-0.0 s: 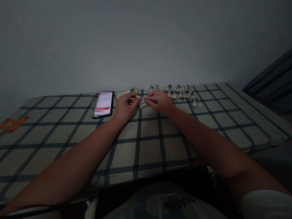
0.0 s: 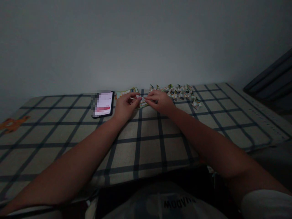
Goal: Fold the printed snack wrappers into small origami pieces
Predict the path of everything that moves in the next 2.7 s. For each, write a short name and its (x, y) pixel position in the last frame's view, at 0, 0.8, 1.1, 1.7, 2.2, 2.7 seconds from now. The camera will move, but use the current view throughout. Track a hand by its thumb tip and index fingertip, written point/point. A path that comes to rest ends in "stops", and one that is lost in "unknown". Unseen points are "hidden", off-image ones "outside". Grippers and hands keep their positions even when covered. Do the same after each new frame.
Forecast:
left hand: (142, 99)/(140, 95) (142, 99)/(142, 97) (141, 104)/(146, 98) (144, 101)/(140, 102) (145, 102)/(141, 106) (145, 104)/(142, 105)
right hand: (146, 101)/(144, 101) (147, 100)/(146, 100) (147, 100)/(145, 101) (147, 99)/(147, 98) (145, 103)/(147, 102) (146, 104)/(150, 105)

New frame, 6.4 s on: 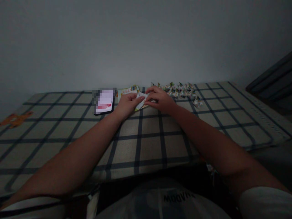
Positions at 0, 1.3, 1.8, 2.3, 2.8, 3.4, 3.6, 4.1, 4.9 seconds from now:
printed paper snack wrapper: (141, 100) (145, 94) (146, 92) (147, 92) (147, 91) (146, 92) stops
left hand: (145, 98)/(141, 103) (146, 103)/(146, 94) (144, 101)/(147, 92) (142, 100)/(147, 91) (142, 100)/(144, 92) (141, 99)/(144, 94) (141, 100)/(144, 94) (142, 101)/(145, 94) (145, 98)/(144, 97)
right hand: (144, 105)/(145, 103) (148, 92)/(149, 96) (149, 92)/(150, 95) (149, 92)/(150, 94) (149, 90)/(150, 94) (148, 93)/(149, 94) (148, 93)/(148, 95) (147, 94)/(146, 97) (148, 93)/(148, 94)

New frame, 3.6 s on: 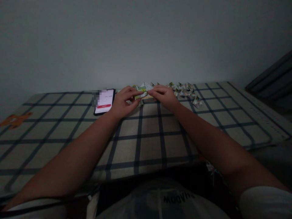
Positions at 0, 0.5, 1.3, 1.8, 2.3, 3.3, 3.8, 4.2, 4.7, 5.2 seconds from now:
printed paper snack wrapper: (144, 92) (144, 93) (146, 94) (145, 95) (146, 95) (146, 100) (146, 99) (145, 101) (148, 96) (146, 102)
left hand: (141, 100)/(144, 94) (142, 101)/(145, 94) (145, 98)/(143, 97) (145, 99)/(142, 100) (146, 99)/(141, 91) (148, 102)/(145, 105) (149, 105)/(149, 103) (149, 102)/(146, 105) (148, 99)/(146, 103) (146, 101)/(146, 102)
right hand: (148, 93)/(148, 95) (147, 94)/(146, 97) (148, 93)/(148, 94) (147, 94)/(147, 96) (147, 94)/(149, 90) (147, 94)/(154, 101) (148, 92)/(155, 99) (146, 96)/(153, 102) (149, 90)/(154, 95) (145, 99)/(151, 102)

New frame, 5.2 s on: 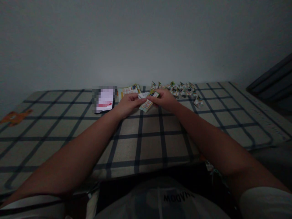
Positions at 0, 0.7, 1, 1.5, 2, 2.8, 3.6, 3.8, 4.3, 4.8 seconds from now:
printed paper snack wrapper: (147, 101) (146, 97) (147, 97) (146, 93) (145, 94) (142, 91) (144, 92) (144, 93) (142, 99) (143, 97)
left hand: (147, 99)/(147, 100) (147, 98)/(145, 98) (147, 97)/(147, 97) (147, 96)/(145, 94) (147, 96)/(145, 96) (144, 93)/(143, 93) (147, 97)/(142, 93) (146, 97)/(140, 92) (142, 93)/(139, 84) (144, 98)/(142, 85)
right hand: (146, 97)/(152, 101) (144, 99)/(148, 100) (145, 99)/(151, 100) (146, 99)/(150, 99) (146, 100)/(151, 102) (145, 101)/(151, 104) (147, 97)/(150, 98) (148, 98)/(149, 98) (148, 103)/(147, 102) (147, 101)/(146, 101)

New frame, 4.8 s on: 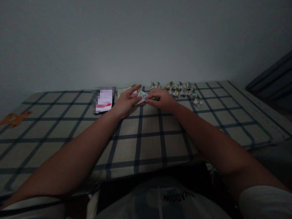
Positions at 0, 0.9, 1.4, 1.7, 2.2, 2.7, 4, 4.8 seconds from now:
left hand: (143, 99)/(141, 85) (149, 101)/(145, 95) unknown
right hand: (146, 102)/(145, 102) (146, 96)/(147, 93) (146, 96)/(151, 100) (145, 97)/(149, 101) (146, 94)/(151, 100) (144, 98)/(147, 100) (148, 88)/(150, 97) (146, 101)/(150, 104)

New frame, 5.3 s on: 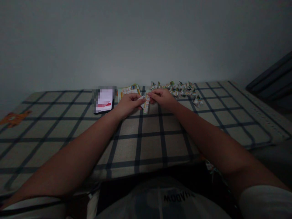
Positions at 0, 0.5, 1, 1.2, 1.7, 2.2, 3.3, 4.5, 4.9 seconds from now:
left hand: (149, 100)/(144, 103) (149, 100)/(144, 103) (149, 101)/(145, 103) (148, 100)/(143, 102) (148, 100)/(143, 102) (148, 98)/(143, 101) (145, 97)/(141, 98) (144, 94)/(138, 102) (144, 94)/(141, 97)
right hand: (146, 94)/(151, 101) (147, 94)/(151, 102) (146, 94)/(151, 101) (147, 92)/(150, 99) (145, 94)/(150, 98) (144, 97)/(148, 98) (143, 101)/(146, 101) (143, 103)/(148, 107) (144, 103)/(149, 108)

